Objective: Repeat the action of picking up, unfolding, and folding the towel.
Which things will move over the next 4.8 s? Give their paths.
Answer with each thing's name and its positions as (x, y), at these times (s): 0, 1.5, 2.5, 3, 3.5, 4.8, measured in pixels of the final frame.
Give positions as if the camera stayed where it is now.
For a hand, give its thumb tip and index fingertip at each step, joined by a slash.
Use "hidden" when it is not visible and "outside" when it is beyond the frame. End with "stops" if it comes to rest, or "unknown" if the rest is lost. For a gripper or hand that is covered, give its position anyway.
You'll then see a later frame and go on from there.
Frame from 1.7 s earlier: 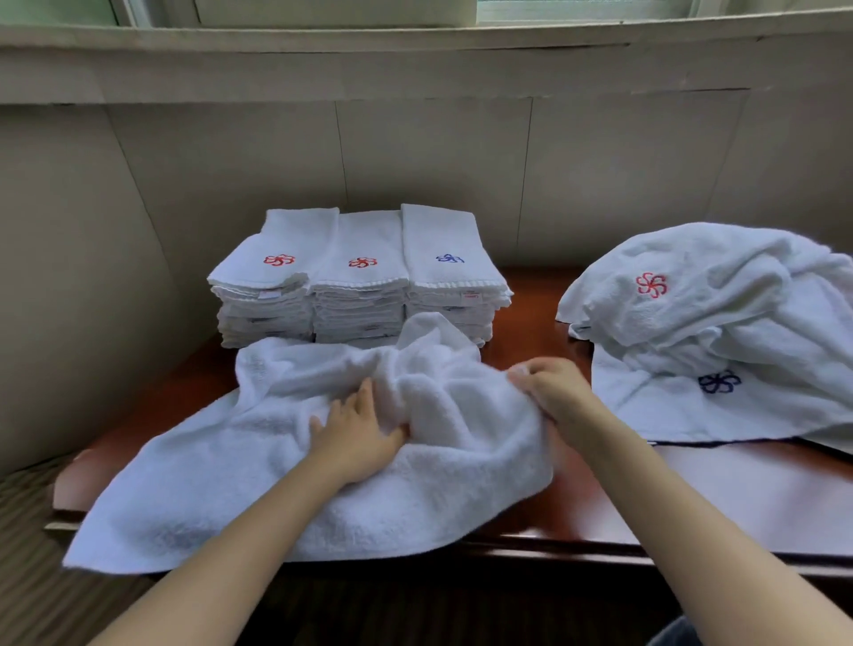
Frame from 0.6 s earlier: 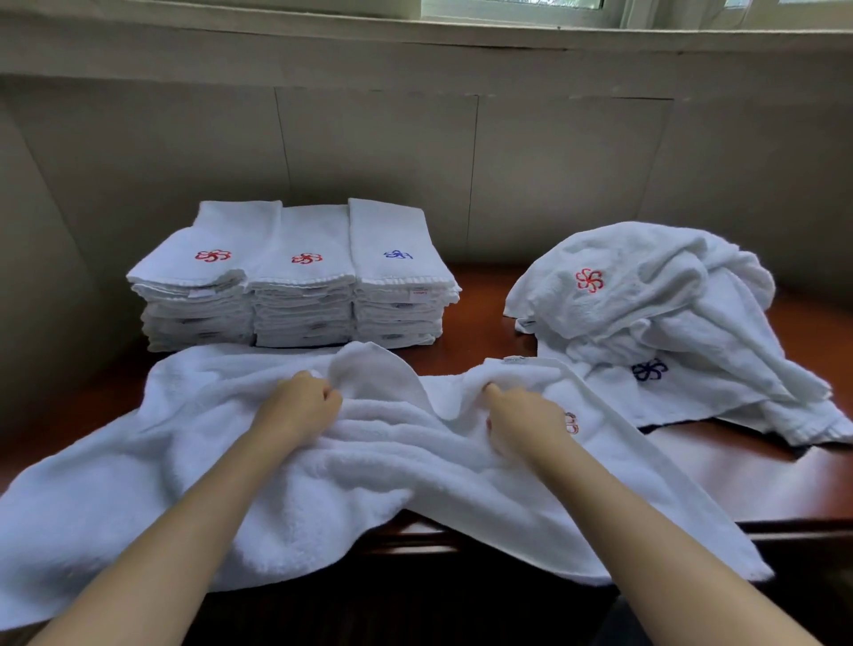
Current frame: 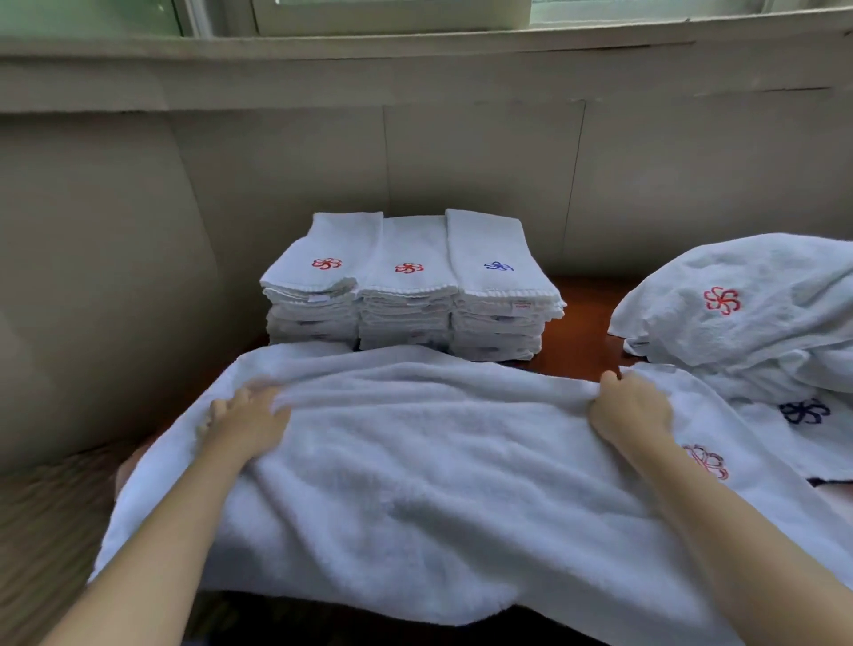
white towel with red flower emblem: (440, 480) (437, 442) (465, 499) (409, 478) (441, 477) (429, 476)
left hand: (283, 405)/(271, 386) (217, 301)/(226, 302) (368, 406)/(371, 378) (373, 393)/(366, 383) (431, 386)/(403, 362) (468, 396)/(446, 418)
right hand: (612, 392)/(611, 384) (630, 313)/(618, 303) (668, 484)/(655, 458) (753, 440)/(739, 430) (737, 355)/(729, 341) (665, 436)/(669, 454)

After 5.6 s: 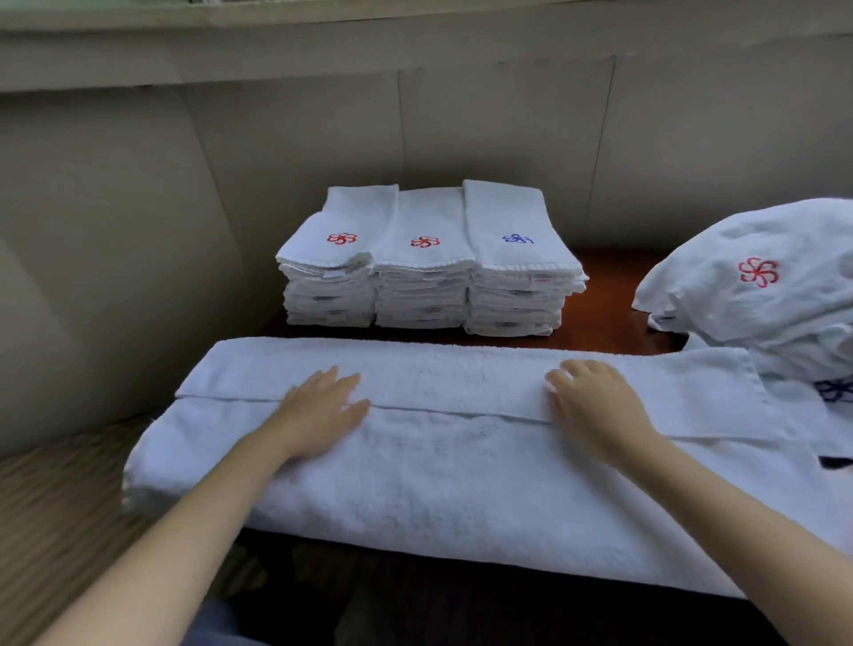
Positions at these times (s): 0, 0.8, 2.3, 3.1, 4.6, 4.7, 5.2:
white towel with red flower emblem: (460, 446) (457, 398) (460, 401) (464, 399) (532, 404) (557, 400) (614, 416)
left hand: (364, 397)/(355, 367) (148, 394)/(175, 383) (482, 368)/(479, 356) (458, 364)/(433, 344) (451, 342)/(464, 338) (447, 340)/(455, 334) (504, 375)/(449, 364)
right hand: (553, 387)/(551, 382) (592, 370)/(576, 365) (786, 399)/(787, 409) (573, 393)/(580, 379) (589, 376)/(579, 364) (655, 349)/(663, 333) (768, 378)/(780, 355)

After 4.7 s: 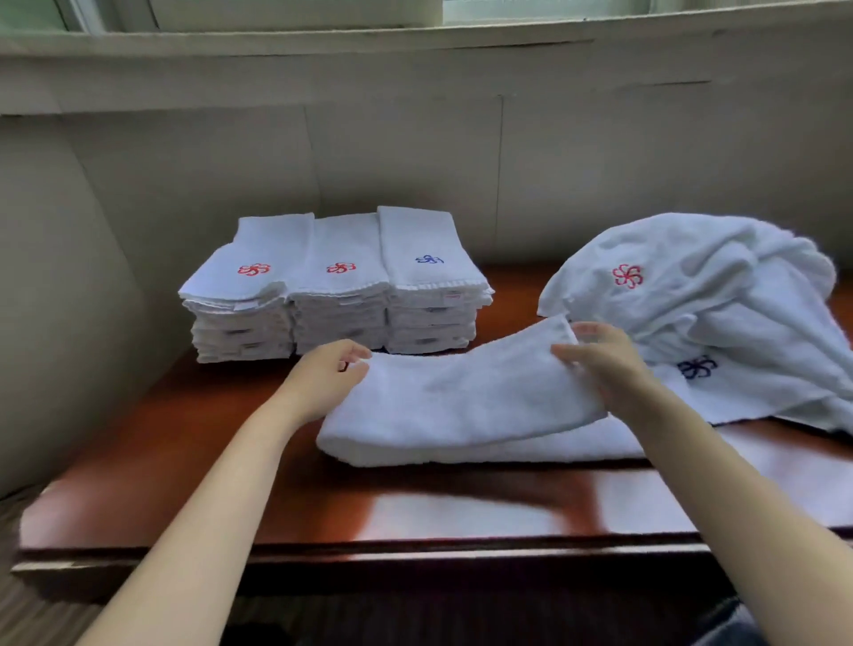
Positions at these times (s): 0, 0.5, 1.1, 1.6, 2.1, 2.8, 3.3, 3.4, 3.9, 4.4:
white towel with red flower emblem: (473, 406) (517, 415) (520, 402) (519, 296) (461, 422) (458, 454) (473, 454) (461, 429) (284, 220) (274, 264)
left hand: (365, 360)/(374, 354) (425, 388)/(374, 385) (436, 359)/(411, 369) (469, 333)/(471, 321) (394, 422)/(372, 446) (425, 421)/(445, 372) (443, 408)/(458, 356) (421, 383)/(437, 325) (221, 138)/(205, 141) (246, 260)/(222, 260)
right hand: (551, 349)/(557, 334) (643, 364)/(650, 344) (473, 425)/(486, 359) (562, 267)/(539, 258) (552, 376)/(562, 368) (512, 407)/(521, 355) (527, 399)/(515, 335) (517, 369)/(510, 298) (320, 161)/(325, 139) (304, 244)/(305, 246)

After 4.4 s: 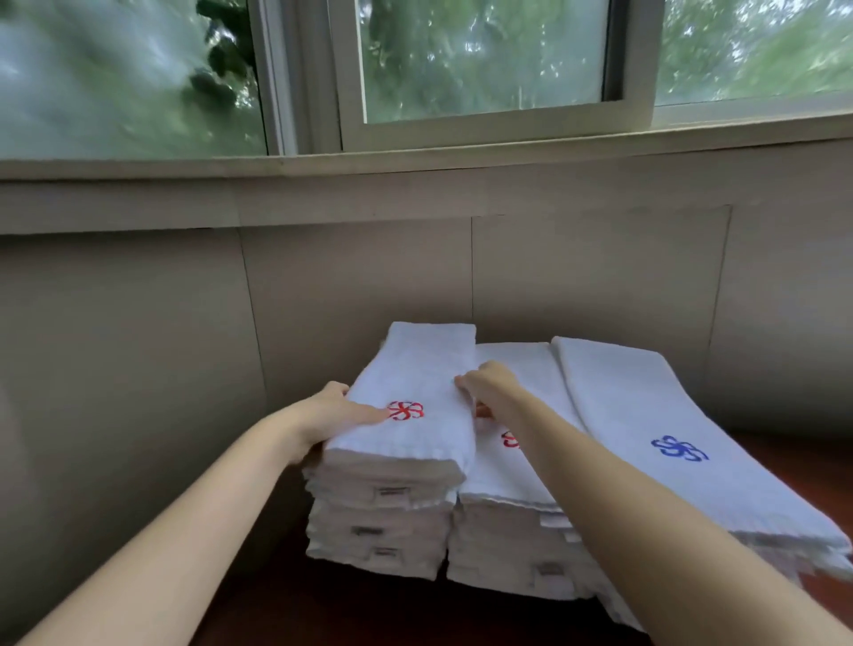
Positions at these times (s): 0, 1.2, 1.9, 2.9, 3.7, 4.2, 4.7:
white towel with red flower emblem: (411, 393) (398, 377) stops
left hand: (397, 414)/(363, 403) (796, 624)/(787, 641) outside outside outside/(442, 634) outside outside
right hand: (463, 386)/(465, 388) outside outside outside outside outside outside

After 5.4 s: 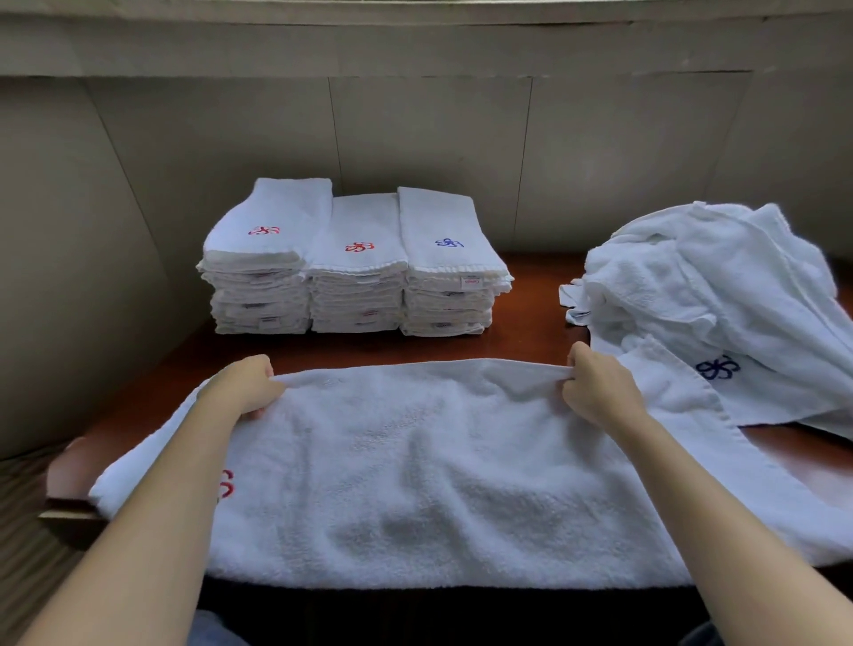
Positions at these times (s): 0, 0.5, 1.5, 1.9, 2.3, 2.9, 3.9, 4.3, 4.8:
white towel with red flower emblem: (446, 473) (440, 336) (445, 460) (454, 462) (447, 457) (438, 423) (447, 454) (409, 456) (487, 449)
left hand: (272, 383)/(269, 384) (208, 224)/(207, 225) (261, 397)/(255, 414) (225, 377)/(234, 348) (230, 381)/(263, 346) (165, 298)/(193, 296) (248, 393)/(255, 389) (479, 371)/(466, 400) (614, 337)/(585, 344)
right hand: (585, 379)/(575, 369) (611, 236)/(606, 233) (532, 403)/(552, 424) (549, 383)/(544, 365) (554, 372)/(546, 370) (569, 303)/(559, 279) (585, 417)/(578, 416) (679, 366)/(654, 366) (694, 388)/(678, 383)

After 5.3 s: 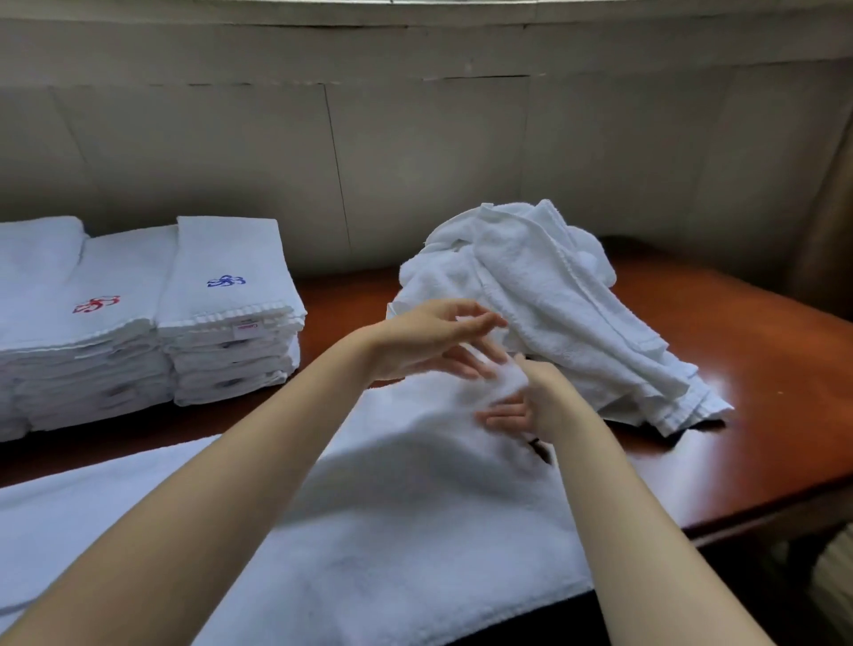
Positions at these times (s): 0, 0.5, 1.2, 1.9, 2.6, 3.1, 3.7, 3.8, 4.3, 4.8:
white towel with red flower emblem: (313, 526) (260, 548) (217, 568) (167, 540) (137, 534) (171, 485) (208, 462) (208, 461) (147, 516) (181, 518)
left hand: (503, 319)/(504, 329) (314, 441)/(308, 408) (89, 515)/(59, 482) (46, 547)/(43, 493) outside outside outside outside (95, 486)/(97, 452) (255, 471)/(252, 439)
right hand: (510, 360)/(489, 386) (512, 383)/(504, 369) (297, 461)/(315, 423) (226, 571)/(234, 497) (255, 528)/(233, 520) (269, 407)/(288, 416) (255, 400)/(304, 404) (259, 400)/(308, 404) (337, 473)/(324, 482) (516, 470)/(507, 468)

